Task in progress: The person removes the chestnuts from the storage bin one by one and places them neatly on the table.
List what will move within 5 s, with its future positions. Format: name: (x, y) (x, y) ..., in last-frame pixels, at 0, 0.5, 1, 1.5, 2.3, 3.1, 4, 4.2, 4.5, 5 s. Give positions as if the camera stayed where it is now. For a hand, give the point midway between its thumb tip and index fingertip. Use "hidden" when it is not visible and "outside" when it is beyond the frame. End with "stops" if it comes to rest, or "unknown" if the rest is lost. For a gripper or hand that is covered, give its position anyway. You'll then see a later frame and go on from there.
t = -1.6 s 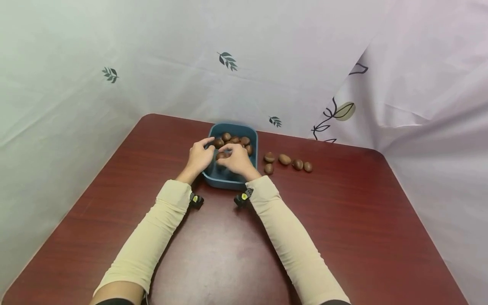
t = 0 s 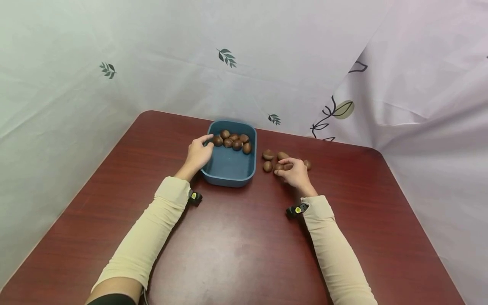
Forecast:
brown chestnut: (247, 148) (247, 148) (247, 148) hidden hidden (230, 154) (240, 152) (252, 152) (276, 160) (293, 173)
right hand: (275, 168) (276, 165) (254, 144) (238, 136) (231, 140) (221, 154) (230, 151) (243, 152) (269, 160) (288, 173)

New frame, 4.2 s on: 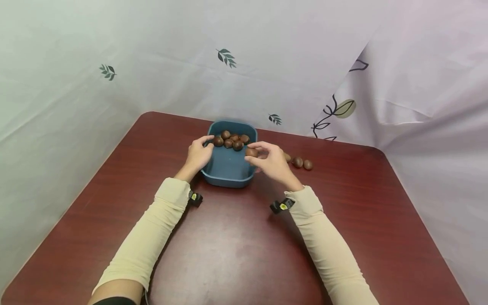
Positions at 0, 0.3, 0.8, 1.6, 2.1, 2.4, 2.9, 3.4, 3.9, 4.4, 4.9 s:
brown chestnut: (252, 152) (276, 160) (294, 173) stops
right hand: (243, 152) (269, 161) (289, 173) (288, 173) (289, 172) (292, 172) (293, 169) (261, 154) (231, 149) (229, 143) (227, 141)

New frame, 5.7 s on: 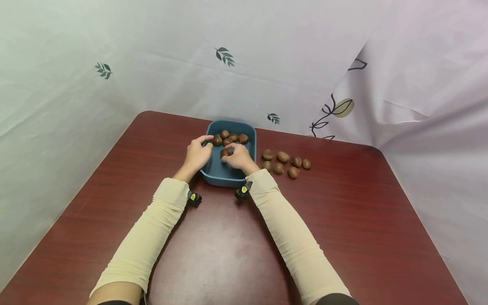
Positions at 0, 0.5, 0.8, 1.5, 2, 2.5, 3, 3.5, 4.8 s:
brown chestnut: (226, 152) (224, 158) (222, 156) (230, 151) (265, 158) (299, 167) (311, 175) stops
right hand: (218, 153) (215, 159) (213, 155) (219, 151) (256, 158) (292, 167) (307, 173) (307, 174) (258, 151)

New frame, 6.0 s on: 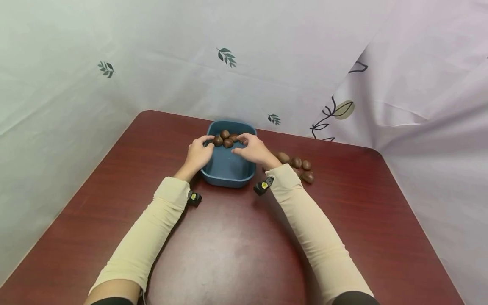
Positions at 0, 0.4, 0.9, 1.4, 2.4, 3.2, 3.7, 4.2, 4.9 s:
brown chestnut: (228, 142) (228, 142) (229, 143) (228, 146) (223, 158) (221, 158) (231, 155) (242, 159) (259, 162)
right hand: (231, 145) (225, 143) (219, 143) (218, 146) (214, 162) (211, 161) (222, 157) (233, 162) (251, 165)

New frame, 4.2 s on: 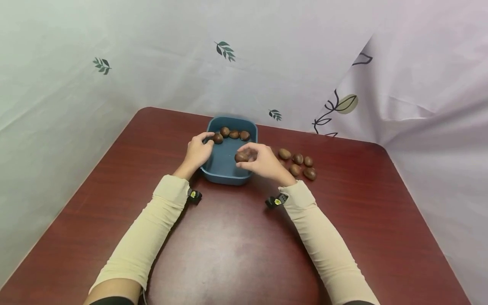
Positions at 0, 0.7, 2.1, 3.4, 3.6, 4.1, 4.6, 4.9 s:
brown chestnut: (242, 157) (259, 159) (272, 175) (265, 180) (265, 180) (265, 180) hidden hidden
right hand: (233, 159) (251, 162) (266, 177) (270, 164) (279, 146) (257, 138) (230, 136) (230, 133)

